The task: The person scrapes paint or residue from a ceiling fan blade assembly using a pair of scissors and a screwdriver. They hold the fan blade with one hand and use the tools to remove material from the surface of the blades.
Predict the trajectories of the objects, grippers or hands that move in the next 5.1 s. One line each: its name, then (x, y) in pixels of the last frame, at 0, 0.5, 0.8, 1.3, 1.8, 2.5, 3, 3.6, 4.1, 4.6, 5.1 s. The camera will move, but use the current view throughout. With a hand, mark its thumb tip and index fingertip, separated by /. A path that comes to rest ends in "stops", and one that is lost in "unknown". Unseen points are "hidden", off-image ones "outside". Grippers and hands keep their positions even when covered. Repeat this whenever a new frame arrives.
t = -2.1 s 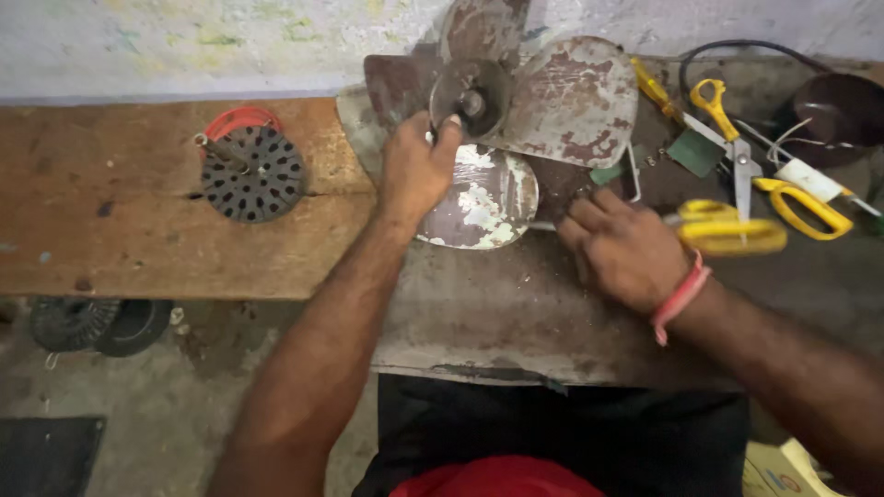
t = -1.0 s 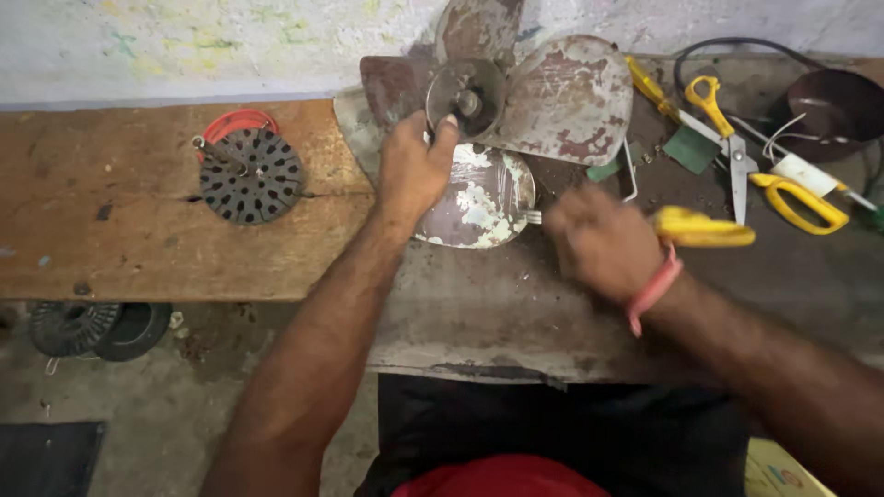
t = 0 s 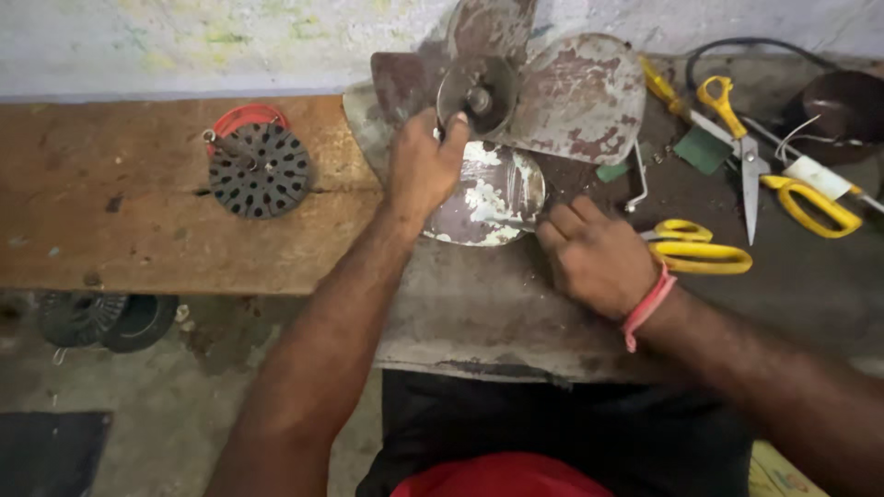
closed yellow-handled scissors: (638, 242) (649, 193) (650, 214) (641, 193) (642, 241) (644, 237) (650, 213) (644, 248) (642, 216) (634, 238) (647, 193)
right hand: (556, 237)/(552, 227) (572, 215)/(577, 206) (567, 221)/(566, 213) (567, 201)/(571, 200) (567, 241)/(564, 228) (568, 247)/(557, 226) (569, 217)/(561, 199) (560, 244)/(560, 234) (565, 231)/(565, 221) (554, 228)/(554, 222) (565, 218)/(567, 203)

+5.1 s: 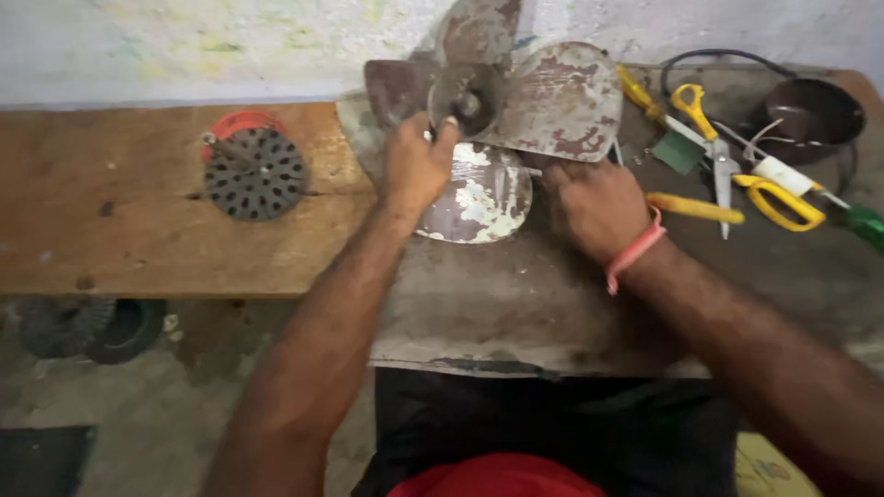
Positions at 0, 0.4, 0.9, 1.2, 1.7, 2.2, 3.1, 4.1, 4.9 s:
closed yellow-handled scissors: (630, 195) (638, 213) (641, 206) (643, 214) (643, 204) (643, 220) (638, 227) (652, 236) (639, 195)
right hand: (553, 219)/(555, 205) (560, 227)/(554, 208) (568, 222)/(555, 202) (570, 240)/(558, 218) (569, 224)/(561, 206) (569, 239)/(559, 214) (571, 230)/(567, 214) (566, 231)/(565, 219) (571, 222)/(577, 209)

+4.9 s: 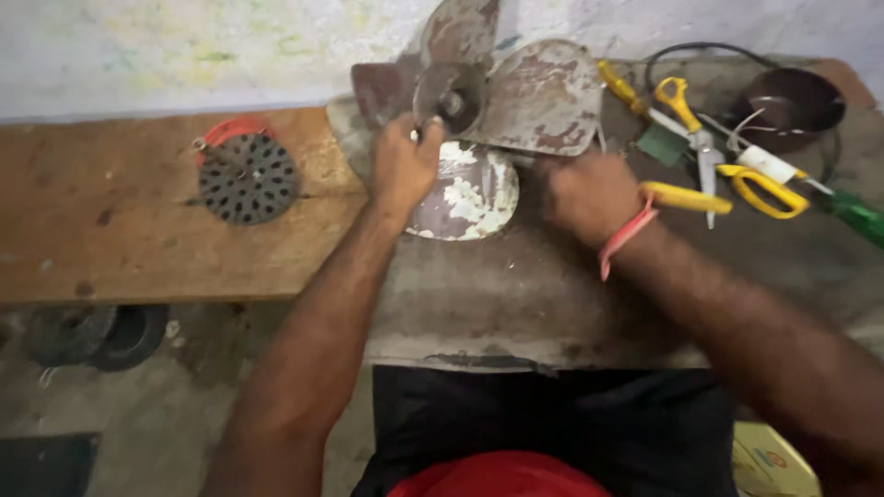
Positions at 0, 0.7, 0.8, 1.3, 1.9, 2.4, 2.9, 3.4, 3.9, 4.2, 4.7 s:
closed yellow-handled scissors: (624, 186) (614, 186) (623, 199) (615, 221) (642, 223) (629, 212) (754, 252) (631, 284) (538, 314) (387, 249) (331, 150)
left hand: (441, 120)/(433, 128) (439, 119)/(431, 127) (440, 118)/(430, 128) (440, 121)/(431, 125) (426, 135)/(406, 125) (612, 185)/(590, 173) (603, 182)/(589, 200) (613, 242)/(656, 211) (531, 280)/(543, 255) (437, 236)/(444, 220) (376, 141)/(369, 133)
right hand: (558, 214)/(565, 202) (552, 216)/(558, 202) (545, 216)/(537, 196) (544, 230)/(537, 216) (571, 241)/(554, 226) (607, 187)/(607, 190) (705, 207)/(699, 193) (667, 194)/(669, 130) (544, 233)/(528, 185) (519, 224)/(506, 199) (503, 186)/(516, 164)

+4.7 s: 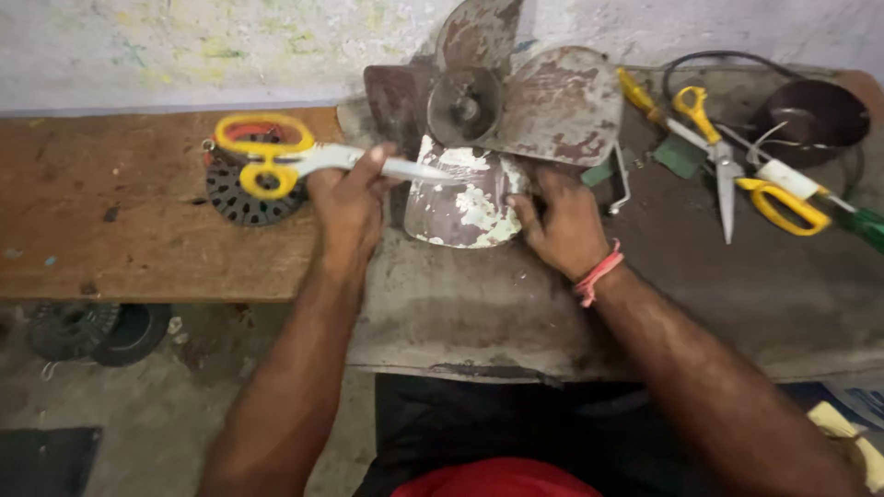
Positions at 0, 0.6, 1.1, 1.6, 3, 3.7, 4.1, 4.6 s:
metal fan blade assembly with peeling paint: (471, 116) (468, 114) (466, 114) (466, 114) (553, 88) (546, 95) stops
closed yellow-handled scissors: (331, 159) (336, 150) (415, 164) (383, 173) (425, 171) (419, 194) (428, 208) (425, 182)
left hand: (379, 150)/(371, 141) (383, 148)/(380, 138) (500, 220)/(471, 216) (433, 177)/(425, 171) (506, 180)/(469, 172) (493, 198)/(460, 191) (496, 212)/(468, 203) (501, 199)/(468, 192)
right hand: (509, 198)/(523, 175) (508, 200)/(527, 179) (510, 220)/(518, 209) (645, 109)/(636, 105) (573, 175)/(599, 132) (578, 174)/(607, 136) (575, 174)/(597, 131) (574, 175)/(598, 130)

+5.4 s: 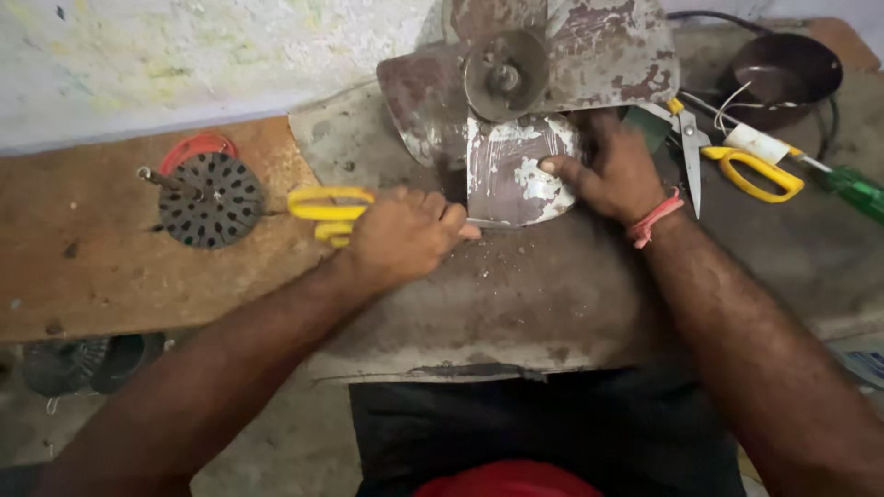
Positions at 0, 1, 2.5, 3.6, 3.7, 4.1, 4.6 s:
metal fan blade assembly with peeling paint: (510, 87) (516, 86) (500, 88) (492, 86) stops
closed yellow-handled scissors: (398, 218) (410, 195) (388, 217) (311, 205) stops
open yellow-handled scissors: (691, 137) (691, 137) (691, 137) (686, 124) (690, 125) (669, 128) (677, 120)
left hand: (462, 226)/(436, 222) (450, 212)/(454, 194) (420, 248)/(434, 240) (474, 149)/(464, 160) (477, 153)/(475, 150) (466, 149)/(452, 168) (457, 144)/(445, 162)
right hand: (547, 160)/(573, 109) (551, 163)/(576, 119) (596, 119)/(601, 115) (599, 97)/(597, 72) (595, 93)/(597, 72) (576, 79)/(583, 56) (593, 68)/(605, 54)

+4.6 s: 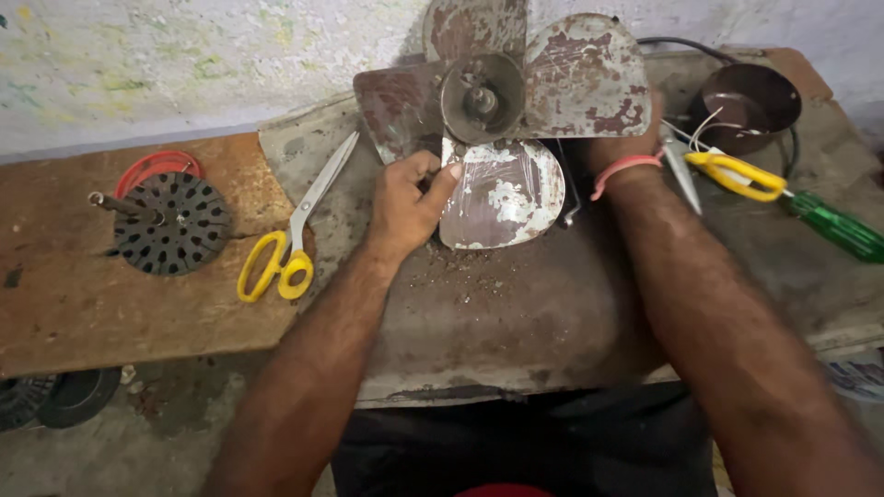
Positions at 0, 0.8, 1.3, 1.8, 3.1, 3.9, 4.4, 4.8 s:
metal fan blade assembly with peeling paint: (488, 109) (495, 110) (497, 112) (496, 112) (501, 121) (501, 121) (490, 109) (483, 109)
yellow-handled screwdriver: hidden (675, 49) (706, 28) (818, 41) (716, 216) (878, 160) (587, 142) (525, 130)
open yellow-handled scissors: (671, 149) (696, 138) (715, 130) (639, 170) stops
left hand: (458, 168)/(445, 185) (471, 169)/(446, 189) (472, 172)/(454, 190) (470, 175)/(444, 194) (673, 200)/(667, 142) (586, 217)/(582, 193) (469, 156)/(452, 174) (461, 157)/(463, 169)
right hand: (585, 93)/(597, 80) (702, 93)/(681, 71) (710, 25)/(700, 20) (772, 79)/(856, 11) (742, 226)/(758, 225) (817, 198)/(834, 184) (530, 176)/(529, 168) (491, 192)/(496, 176)

